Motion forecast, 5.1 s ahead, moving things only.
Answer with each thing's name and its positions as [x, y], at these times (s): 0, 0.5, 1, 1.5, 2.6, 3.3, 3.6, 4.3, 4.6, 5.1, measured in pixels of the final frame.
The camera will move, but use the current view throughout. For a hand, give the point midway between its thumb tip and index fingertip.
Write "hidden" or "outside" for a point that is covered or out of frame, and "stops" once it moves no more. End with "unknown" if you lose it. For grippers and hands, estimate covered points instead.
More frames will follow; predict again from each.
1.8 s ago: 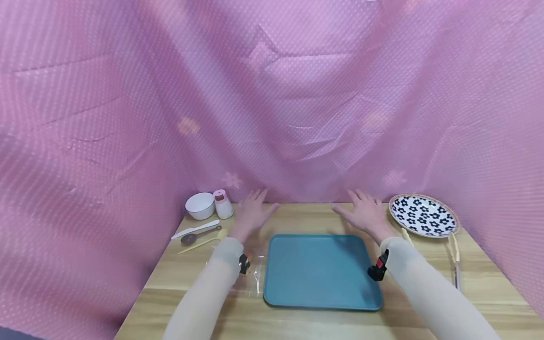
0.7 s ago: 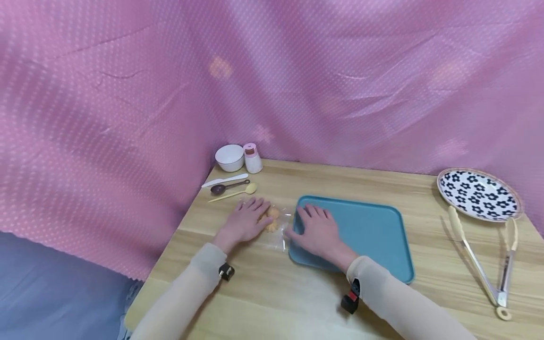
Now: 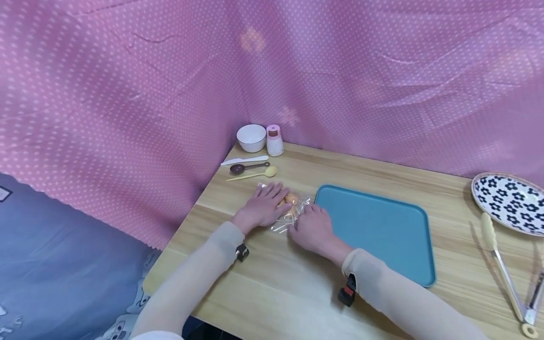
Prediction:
right hand: [292, 227] [292, 225] [294, 231] [294, 234] [292, 228] [292, 230] [290, 231] [294, 232] [295, 232] [307, 228]

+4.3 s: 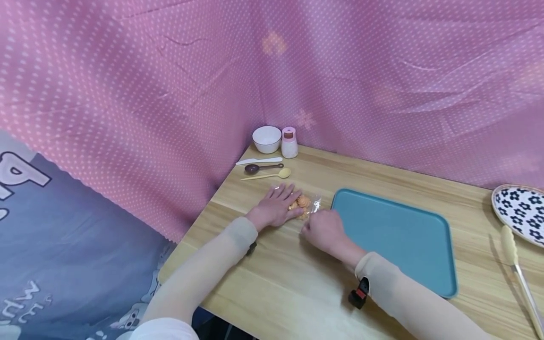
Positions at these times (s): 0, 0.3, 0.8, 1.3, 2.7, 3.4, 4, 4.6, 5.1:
right hand: [306, 232] [307, 233] [319, 229] [309, 215] [325, 215] [315, 203] [318, 201] [323, 200] [329, 200]

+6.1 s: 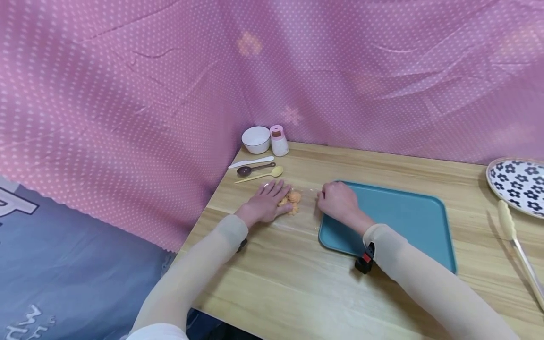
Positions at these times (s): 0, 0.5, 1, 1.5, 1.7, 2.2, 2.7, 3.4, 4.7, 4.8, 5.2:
cream-tipped kitchen tongs: [521, 253] [521, 253] [521, 253] [521, 253] [543, 254] [502, 224] [381, 204] [343, 201] [333, 201] [331, 201] [326, 203]
right hand: [319, 198] [318, 195] [370, 187] [539, 229] outside [492, 220] [373, 206] [334, 201] [325, 201] [323, 201] [317, 203]

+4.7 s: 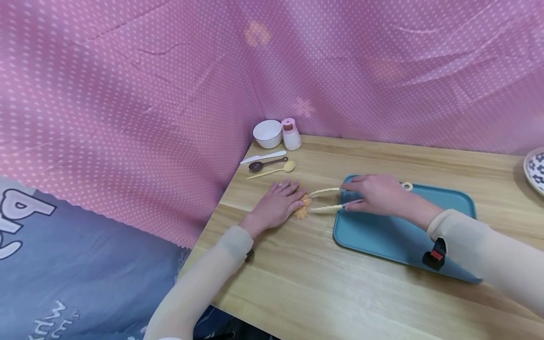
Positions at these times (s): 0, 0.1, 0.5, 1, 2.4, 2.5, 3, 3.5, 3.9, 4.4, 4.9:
cream-tipped kitchen tongs: [348, 197] [346, 198] [340, 200] [337, 195] [336, 193] [336, 193] [347, 194] [382, 197] [436, 209] [454, 222] [455, 223]
small round cookie: [306, 200] [306, 200] [306, 200] [303, 195] [303, 194] [303, 193] [310, 194] [339, 193] [384, 198] [398, 208] [399, 210]
right hand: [339, 198] [338, 198] [331, 200] [329, 196] [326, 197] [327, 197] [338, 197] [372, 199] [422, 209] [439, 221] [441, 223]

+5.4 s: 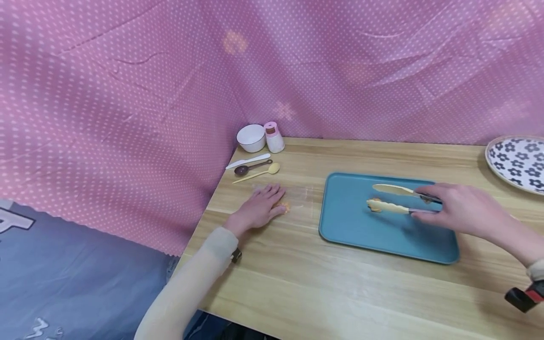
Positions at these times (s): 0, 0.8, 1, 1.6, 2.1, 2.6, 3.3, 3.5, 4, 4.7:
cream-tipped kitchen tongs: [420, 203] [357, 196] [345, 198] [329, 203] [317, 208] [311, 209] [317, 206] [325, 204] [369, 201] [449, 219]
small round cookie: [286, 207] [286, 207] [286, 207] [286, 207] [286, 207] [282, 212] [287, 208] [293, 205] [328, 201] [397, 208]
right hand: [408, 204] [345, 198] [333, 200] [318, 204] [306, 208] [302, 209] [307, 206] [314, 204] [356, 203] [435, 219]

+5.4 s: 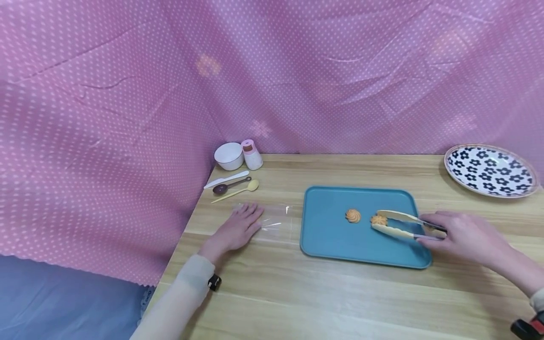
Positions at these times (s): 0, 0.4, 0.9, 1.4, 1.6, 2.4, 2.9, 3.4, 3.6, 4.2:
cream-tipped kitchen tongs: [425, 230] [425, 227] [390, 219] [329, 215] [319, 215] [320, 212] [294, 214] [285, 213] stops
right hand: [413, 228] [414, 227] [376, 220] [317, 216] [308, 216] [308, 213] [285, 216] [277, 215] stops

